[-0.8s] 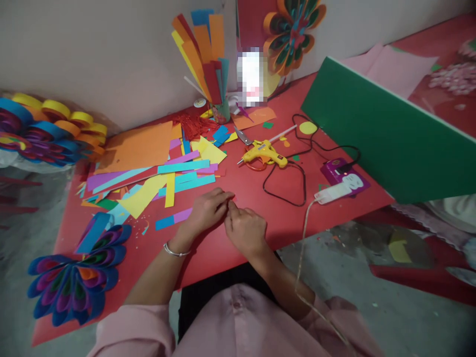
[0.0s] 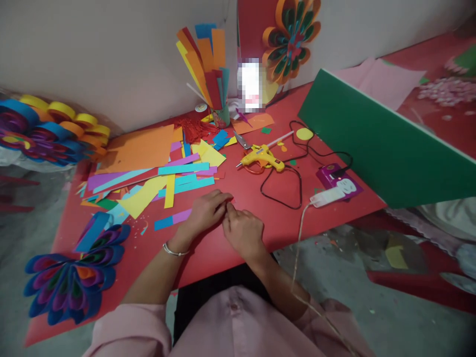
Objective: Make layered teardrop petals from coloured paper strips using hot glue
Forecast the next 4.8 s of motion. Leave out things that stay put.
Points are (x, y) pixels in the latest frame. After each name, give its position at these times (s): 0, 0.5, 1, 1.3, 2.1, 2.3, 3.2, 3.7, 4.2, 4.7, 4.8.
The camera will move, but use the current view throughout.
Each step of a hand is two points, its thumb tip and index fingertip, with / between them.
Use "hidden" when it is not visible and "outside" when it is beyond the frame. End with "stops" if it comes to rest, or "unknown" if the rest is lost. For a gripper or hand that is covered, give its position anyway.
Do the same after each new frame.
yellow hot glue gun: (262, 157) (262, 157) (262, 157) (262, 157) (262, 157) (262, 157) (262, 157) (262, 157) (261, 155) (245, 167) (243, 169)
left hand: (223, 203)/(231, 199) (222, 202)/(231, 199) (222, 203)/(230, 198) (217, 202)/(225, 199) (172, 208)/(175, 207) (176, 208)/(179, 207) (213, 198)/(208, 192) (215, 198)/(214, 190) (220, 199)/(218, 195) stops
right hand: (228, 215)/(229, 203) (228, 215)/(229, 203) (228, 215)/(228, 203) (228, 215)/(228, 203) (229, 215)/(230, 204) (229, 215)/(230, 204) (223, 214)/(224, 202) (234, 194)/(234, 190) (254, 162)/(268, 158) (249, 175)/(253, 166) (247, 177)/(250, 168)

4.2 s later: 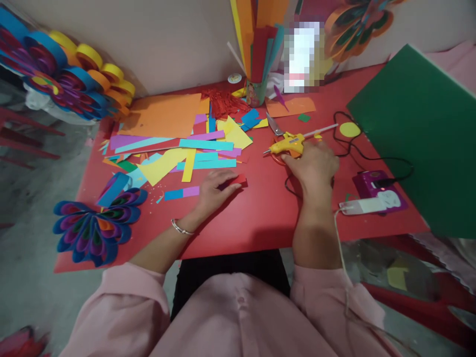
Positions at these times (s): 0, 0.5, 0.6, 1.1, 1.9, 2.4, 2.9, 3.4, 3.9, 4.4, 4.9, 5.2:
yellow hot glue gun: (292, 145) (274, 154) (271, 157) (268, 159) (267, 158) (267, 156) (267, 154) (267, 153) (267, 152) (294, 138) (290, 144) (290, 142)
right hand: (283, 151)/(300, 149) (276, 164)/(282, 155) (274, 166)/(279, 157) (274, 168)/(275, 157) (275, 166)/(272, 157) (277, 165)/(272, 153) (277, 163)/(272, 150) (275, 164)/(272, 146) (274, 163)/(269, 144) (289, 150)/(299, 143) (295, 144)/(298, 135) (278, 151)/(275, 144)

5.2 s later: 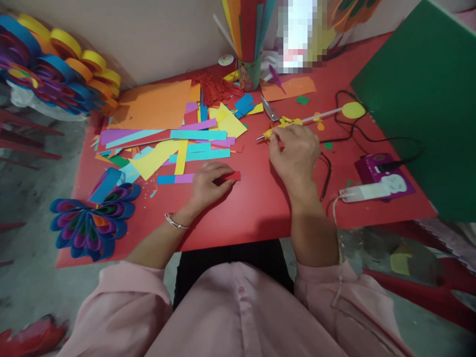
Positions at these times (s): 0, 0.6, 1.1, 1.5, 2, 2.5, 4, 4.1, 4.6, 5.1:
right hand: (273, 138)/(270, 131) (252, 162)/(247, 164) (248, 172)/(242, 174) (247, 169)/(240, 171) (246, 171)/(247, 172) stops

